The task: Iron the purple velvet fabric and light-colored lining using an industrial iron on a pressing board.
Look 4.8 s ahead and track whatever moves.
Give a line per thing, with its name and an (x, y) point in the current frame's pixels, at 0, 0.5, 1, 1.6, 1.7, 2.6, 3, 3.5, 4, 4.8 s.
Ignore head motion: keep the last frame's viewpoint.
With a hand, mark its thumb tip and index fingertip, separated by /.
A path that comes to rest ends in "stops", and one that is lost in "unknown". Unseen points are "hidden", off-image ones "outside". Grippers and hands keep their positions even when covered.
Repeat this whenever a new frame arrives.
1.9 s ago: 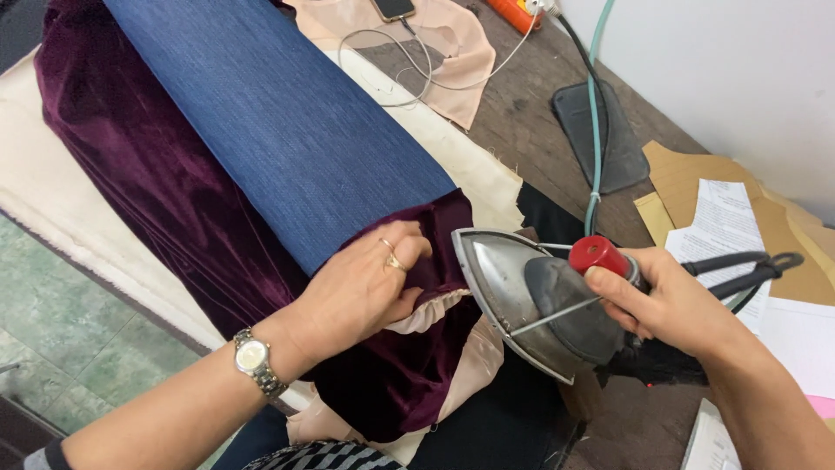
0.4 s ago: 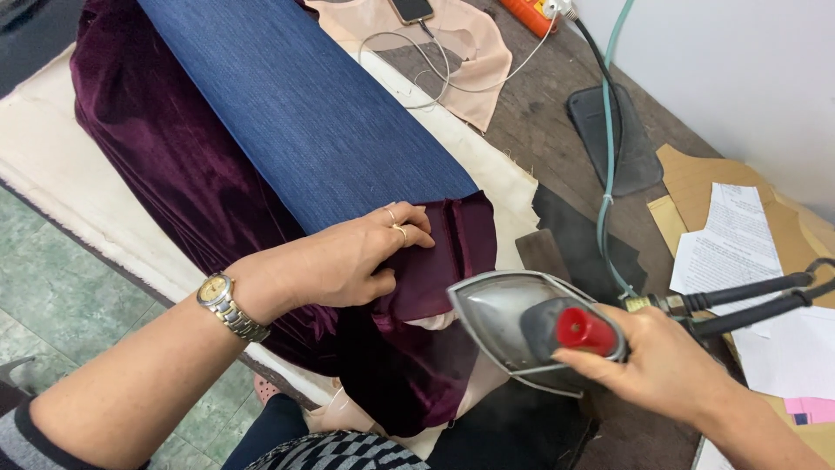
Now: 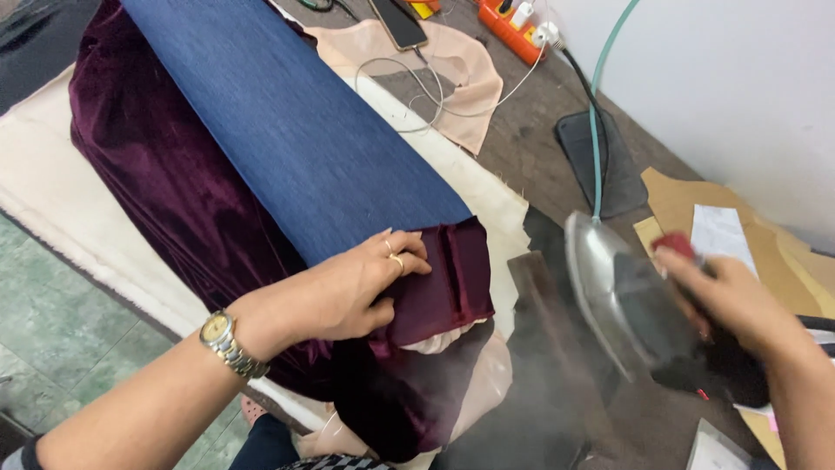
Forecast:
industrial steam iron: (639, 311) (565, 177) stops
purple velvet garment with light lining: (248, 248) (242, 253) (245, 264) (284, 313) (282, 317) (276, 298) (270, 278) (238, 264) (264, 273) (276, 270)
left hand: (381, 303)/(429, 274) (389, 313)/(430, 280) (403, 312)/(443, 284) (371, 371)/(355, 355) (369, 363)/(358, 332) (414, 312)/(397, 320) (387, 319)/(378, 280) (354, 292)/(376, 253) (410, 314)/(433, 282) (468, 323)/(502, 300)
right hand: (657, 252)/(695, 315) (578, 135)/(584, 152) (536, 138)/(541, 116) (454, 259)/(456, 252) (473, 261)/(473, 253) (520, 228)/(522, 230) (490, 217)/(480, 221) (481, 232)/(477, 212) (481, 340)/(474, 290) (578, 122)/(580, 141)

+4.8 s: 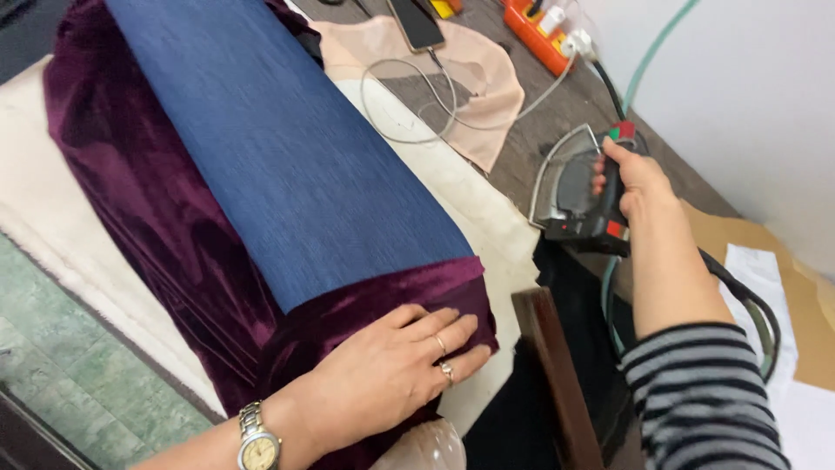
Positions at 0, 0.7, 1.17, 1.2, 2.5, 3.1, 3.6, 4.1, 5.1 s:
industrial steam iron: (583, 191) (572, 389) (507, 390) (511, 391) (597, 203) stops
purple velvet garment with light lining: (228, 298) (225, 299) (214, 294) (217, 292) (216, 330) (235, 376) (239, 320) (270, 343) (226, 320)
left hand: (446, 374)/(488, 351) (403, 317)/(416, 319) (400, 316)/(413, 317) (400, 316)/(413, 317) (413, 347)/(432, 319) (302, 467)/(323, 390) (335, 407)/(345, 401) (428, 451)/(411, 429) (404, 378)/(391, 363)
right hand: (603, 137)/(603, 158) (605, 377)/(612, 390) (518, 438)/(547, 424) (525, 434)/(547, 425) (470, 259)/(466, 205) (494, 352)/(498, 354) (516, 304)/(518, 300) (543, 279)/(543, 278) (452, 414)/(453, 411)

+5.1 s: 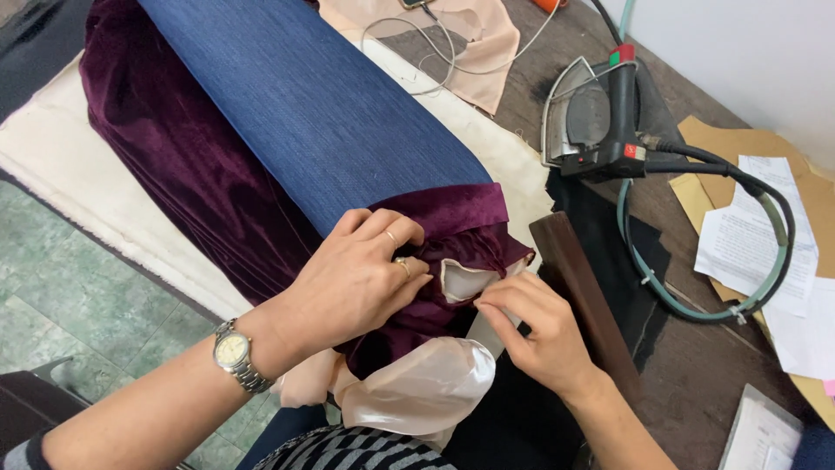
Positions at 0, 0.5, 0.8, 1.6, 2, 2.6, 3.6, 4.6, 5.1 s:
industrial steam iron: (596, 117) (596, 117) (596, 117) (596, 117) (591, 130) (602, 299) (699, 185) (598, 127) (598, 127)
purple velvet garment with light lining: (267, 242) (273, 246) (269, 245) (278, 257) (284, 276) (279, 271) (278, 239) (265, 261) (238, 272)
left hand: (431, 279)/(417, 272) (426, 294)/(409, 285) (417, 298)/(437, 243) (419, 284)/(447, 249) (424, 320)/(440, 285) (409, 294)/(410, 295) (414, 297)/(416, 296) (423, 293)/(412, 294) (511, 399)/(545, 260)
right hand: (478, 308)/(479, 307) (470, 303)/(463, 305) (470, 306)/(466, 312) (628, 116)/(661, 101) (610, 73)/(613, 100) (629, 283)/(649, 304) (726, 115)/(734, 164) (512, 277)/(498, 225) (514, 320)/(523, 306)

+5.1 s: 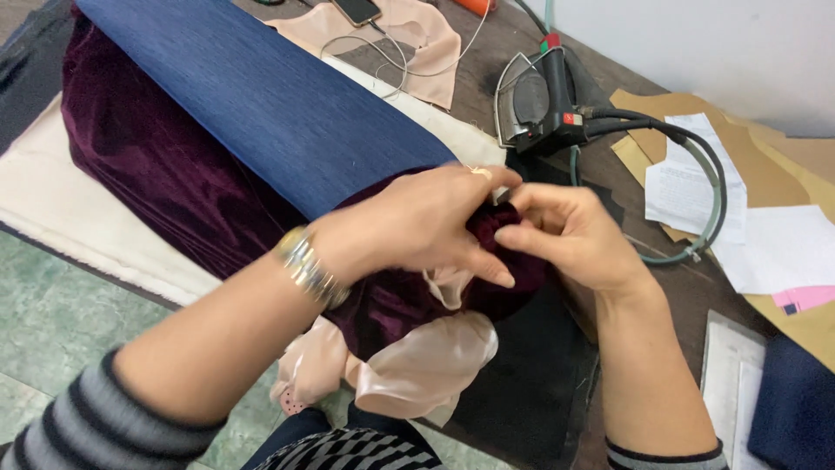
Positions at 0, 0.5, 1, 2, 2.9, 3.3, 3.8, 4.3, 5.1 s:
industrial steam iron: (540, 102) (540, 102) (540, 102) (540, 102) (540, 102) (540, 102) (540, 102) (547, 111) (581, 228)
purple velvet garment with light lining: (267, 228) (231, 219) (345, 265) (282, 241) (285, 237) (290, 228) (305, 212) (301, 221) (293, 228)
left hand: (506, 289)/(514, 184) (501, 264)/(415, 246) outside (413, 235)/(399, 232) (409, 220)/(388, 213) (407, 218)/(438, 204) (408, 249)/(446, 233) (436, 241)/(420, 251) (411, 258)/(414, 252)
right hand: (499, 239)/(504, 226) (437, 334)/(438, 302) (638, 416)/(610, 367) (484, 205)/(466, 172) (494, 145)/(485, 135) (487, 169)/(479, 155) (476, 199)/(465, 159) (550, 67)/(550, 86) (606, 190)/(626, 211)

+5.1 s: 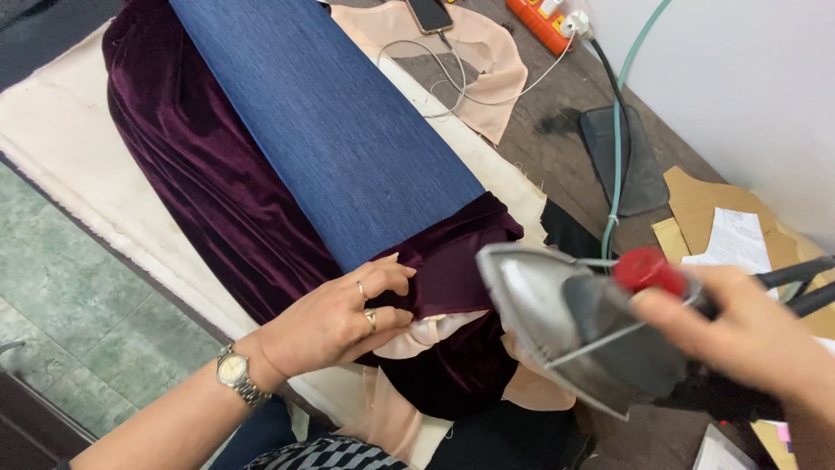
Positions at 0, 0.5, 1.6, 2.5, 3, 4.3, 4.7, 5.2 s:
industrial steam iron: (600, 333) (499, 348) outside (627, 204) stops
purple velvet garment with light lining: (280, 261) (277, 251) (300, 239) (286, 265) (285, 288) (283, 275) (270, 241) (265, 215)
left hand: (404, 328)/(410, 318) (368, 285)/(387, 290) (378, 283)/(393, 294) (416, 282)/(421, 273) (499, 374)/(509, 248) (359, 377)/(382, 376) (378, 263)/(370, 266) (364, 270)/(362, 215)
right hand: (641, 301)/(656, 330) (495, 392)/(553, 371) outside (543, 244)/(520, 179) (528, 340)/(533, 335) (468, 435)/(476, 399) (488, 270)/(483, 264) (493, 238)/(495, 222)

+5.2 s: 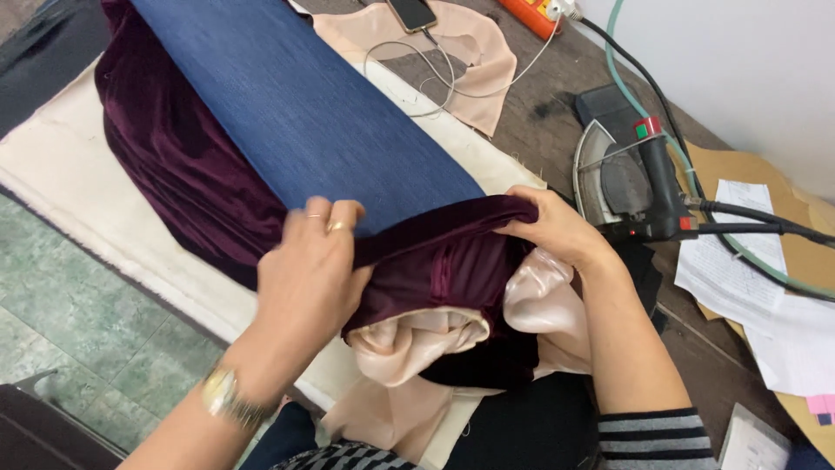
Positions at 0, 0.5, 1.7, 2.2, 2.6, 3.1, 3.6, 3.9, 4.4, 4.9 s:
industrial steam iron: (631, 183) (631, 183) (631, 183) (631, 183) (623, 189) (711, 274) (498, 345) (539, 374) (719, 294) (625, 177)
purple velvet garment with light lining: (261, 228) (287, 257) (287, 255) (302, 257) (291, 262) (279, 249) (276, 249) (279, 244) (285, 244) (278, 248)
left hand: (363, 275)/(356, 220) (436, 267)/(461, 248) (437, 270)/(454, 218) (447, 269)/(440, 255) (460, 307)/(437, 249) (409, 301)/(437, 245) (397, 272)/(435, 251) (400, 272)/(438, 253) (402, 274)/(442, 248) (403, 278)/(435, 253)
right hand: (492, 231)/(494, 215) (573, 206)/(582, 211) (508, 286)/(507, 244) (668, 178)/(675, 181) (636, 138)/(639, 160) (773, 207)/(784, 271) (506, 365)/(537, 351) (559, 383)/(566, 384) (732, 235)/(764, 302) (634, 137)/(646, 156)

